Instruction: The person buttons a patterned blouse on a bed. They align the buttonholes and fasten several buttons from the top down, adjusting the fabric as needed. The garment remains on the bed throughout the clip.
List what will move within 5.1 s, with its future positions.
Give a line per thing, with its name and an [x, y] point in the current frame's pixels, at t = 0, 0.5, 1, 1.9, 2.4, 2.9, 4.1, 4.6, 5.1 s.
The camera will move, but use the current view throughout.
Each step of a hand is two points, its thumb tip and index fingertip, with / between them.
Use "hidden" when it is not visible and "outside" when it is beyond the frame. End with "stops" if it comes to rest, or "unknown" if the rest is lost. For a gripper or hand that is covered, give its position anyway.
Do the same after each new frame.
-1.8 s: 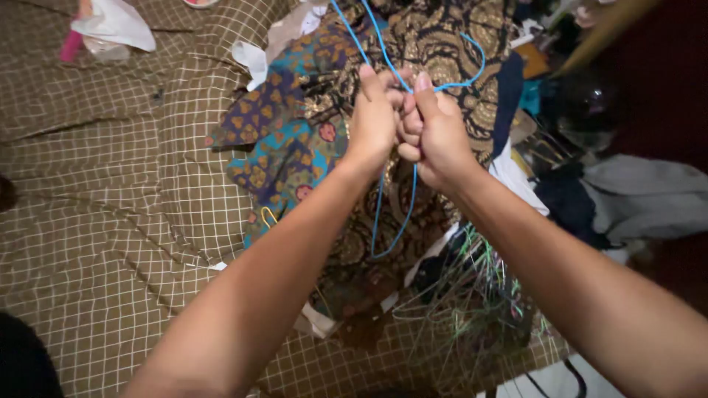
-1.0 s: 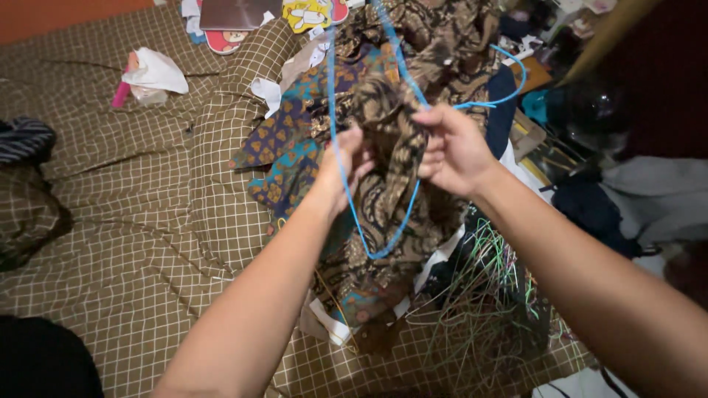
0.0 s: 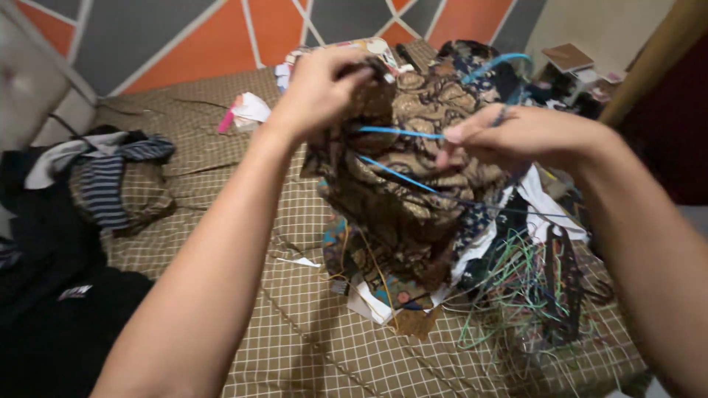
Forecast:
blue wire hanger: [437, 160] [364, 157] [252, 175] [175, 105] [206, 114] [190, 121] [536, 24] [589, 44] hidden
brown and black batik blouse: [404, 166] [307, 257] [149, 344] [134, 296] [186, 262] [239, 252] [508, 87] [607, 104] [591, 91]
left hand: [367, 75]/[373, 58] [298, 83]/[290, 82] [110, 123]/[117, 141] [24, 103]/[87, 83] [53, 137]/[112, 125] [136, 78]/[157, 62] unknown
right hand: [454, 138]/[453, 166] [346, 103]/[322, 122] [240, 223]/[247, 223] [256, 172]/[241, 161] [330, 107]/[325, 107] [335, 39]/[351, 30] outside outside outside

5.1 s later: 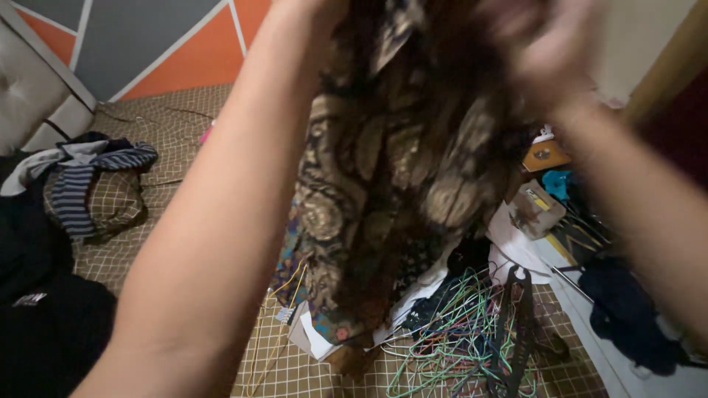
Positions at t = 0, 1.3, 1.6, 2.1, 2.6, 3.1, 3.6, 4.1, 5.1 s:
brown and black batik blouse: [398, 149] [405, 186] [407, 184] [408, 184] [407, 185] [409, 186] [409, 189] [405, 189] [402, 200]
left hand: outside [377, 217]/[374, 211] [367, 200]/[374, 206] [380, 183]/[376, 177] [382, 190]/[373, 185] [386, 185]/[381, 185] [381, 188]/[383, 189] [373, 176]/[376, 171] [372, 187]/[376, 190]
right hand: [490, 17]/[500, 3] [409, 200]/[419, 205] [384, 196]/[388, 200] [400, 203]/[401, 205] [396, 192]/[393, 191] [396, 194]/[392, 193] [389, 192]/[388, 196] [388, 189]/[389, 194] [416, 218]/[422, 218]

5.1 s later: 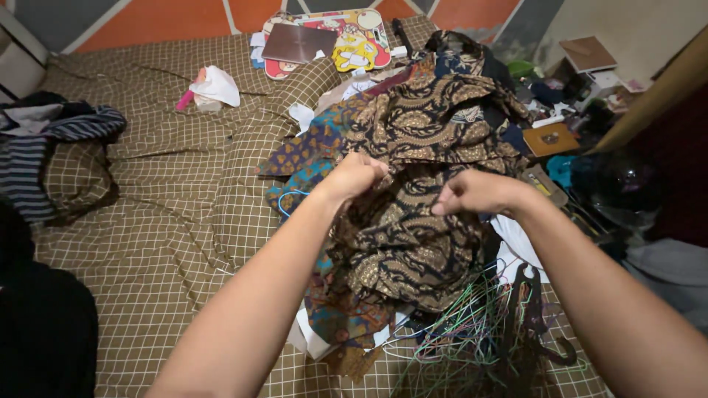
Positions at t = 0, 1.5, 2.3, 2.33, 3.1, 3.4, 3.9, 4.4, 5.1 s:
left hand: [385, 170]/[388, 172] [389, 180]/[397, 180] [387, 187]/[396, 182] [390, 187]/[397, 184] [388, 198]/[384, 195] [401, 199]/[398, 180] [427, 202]/[420, 197] [420, 185]/[414, 192] [427, 205]/[441, 186]
right hand: [438, 212]/[443, 210] [400, 181]/[414, 175] [403, 182]/[406, 178] [404, 183]/[407, 179] [448, 203]/[448, 212] [439, 198]/[427, 203] [444, 206]/[435, 206] [441, 206]/[438, 208] [453, 194]/[444, 199]

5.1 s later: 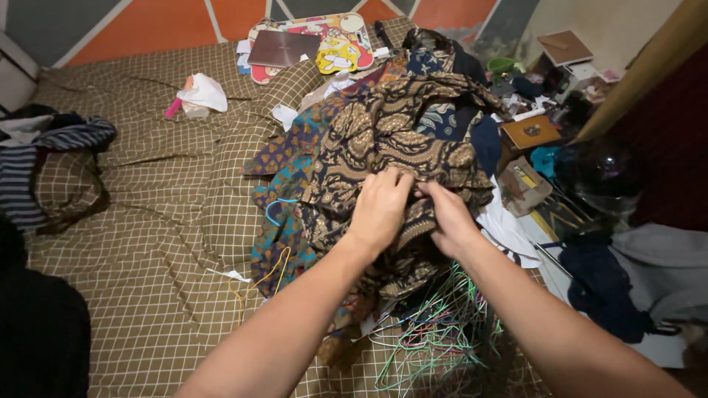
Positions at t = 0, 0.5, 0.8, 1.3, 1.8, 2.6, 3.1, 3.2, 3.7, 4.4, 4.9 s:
brown and black batik blouse: [396, 182] [402, 181] [395, 184] [403, 183] [401, 186] [397, 185] [395, 184] [396, 185] [397, 184] [389, 191] [378, 202]
left hand: [398, 194]/[409, 175] [377, 208]/[386, 192] [369, 192]/[367, 193] [407, 196]/[397, 185] [415, 172]/[415, 167] [427, 165]/[427, 166] [408, 182]/[413, 182] [401, 189]/[405, 191] [404, 195]/[404, 201] [387, 184]/[393, 185] [348, 161]/[344, 160]
right hand: [425, 185]/[416, 190] [445, 174]/[437, 181] [421, 198]/[425, 212] [415, 210]/[415, 214] [423, 205]/[425, 211] [441, 172]/[441, 178] [419, 183]/[419, 187] [417, 186]/[427, 177] [416, 199]/[419, 187] [395, 179]/[398, 172] [403, 211]/[411, 221]

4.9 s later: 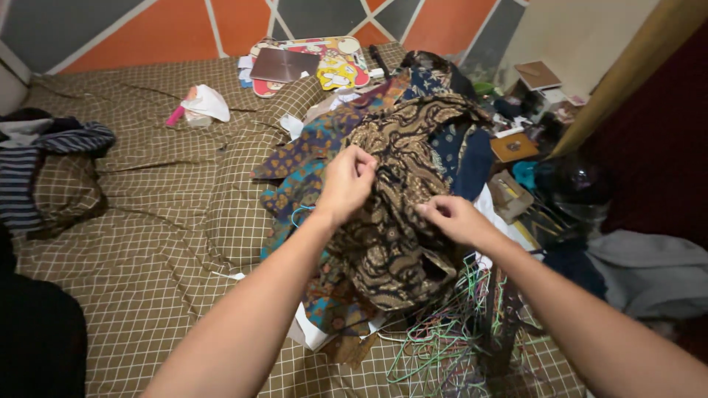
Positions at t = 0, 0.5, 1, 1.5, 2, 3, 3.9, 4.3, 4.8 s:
brown and black batik blouse: [398, 201] [406, 217] [406, 215] [411, 222] [417, 228] [419, 225] stops
left hand: [373, 163]/[369, 163] [360, 178]/[358, 176] [359, 205]/[358, 204] [384, 223]/[382, 223] [406, 233]/[401, 226] [429, 233]/[435, 235] [437, 231]/[438, 231] [419, 216]/[420, 220] [454, 230]/[446, 216]
right hand: [420, 209]/[426, 219] [451, 201]/[446, 208] [459, 223]/[460, 224] [428, 249]/[421, 244] [451, 226]/[450, 227] [445, 231]/[442, 233] [452, 231]/[445, 232] [457, 228]/[451, 231] [458, 224]/[448, 223]

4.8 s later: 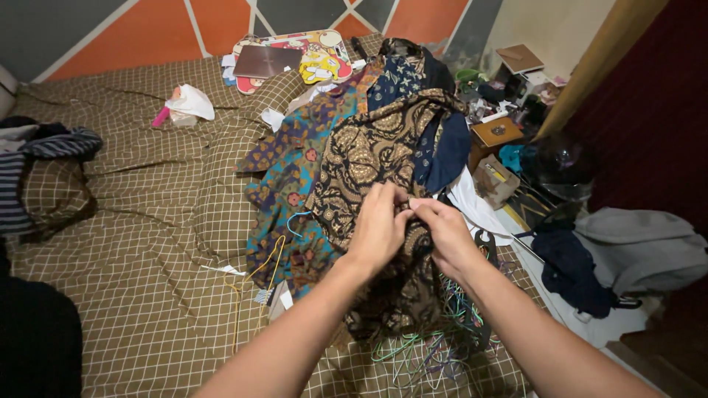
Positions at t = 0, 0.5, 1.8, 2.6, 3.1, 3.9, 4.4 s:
brown and black batik blouse: [382, 205] [385, 211] [401, 213] [409, 217] [407, 216] [393, 216] [391, 209]
left hand: [408, 210]/[401, 197] [366, 204]/[382, 198] [379, 172]/[372, 180] [373, 153]/[378, 152] [381, 158]/[387, 154] [397, 162]/[408, 163] [397, 166]/[393, 156]
right hand: [418, 206]/[409, 206] [405, 222]/[412, 217] [424, 190]/[437, 190] [462, 171]/[462, 181] [437, 205]/[449, 207] [412, 180]/[423, 189] [415, 185]/[420, 204]

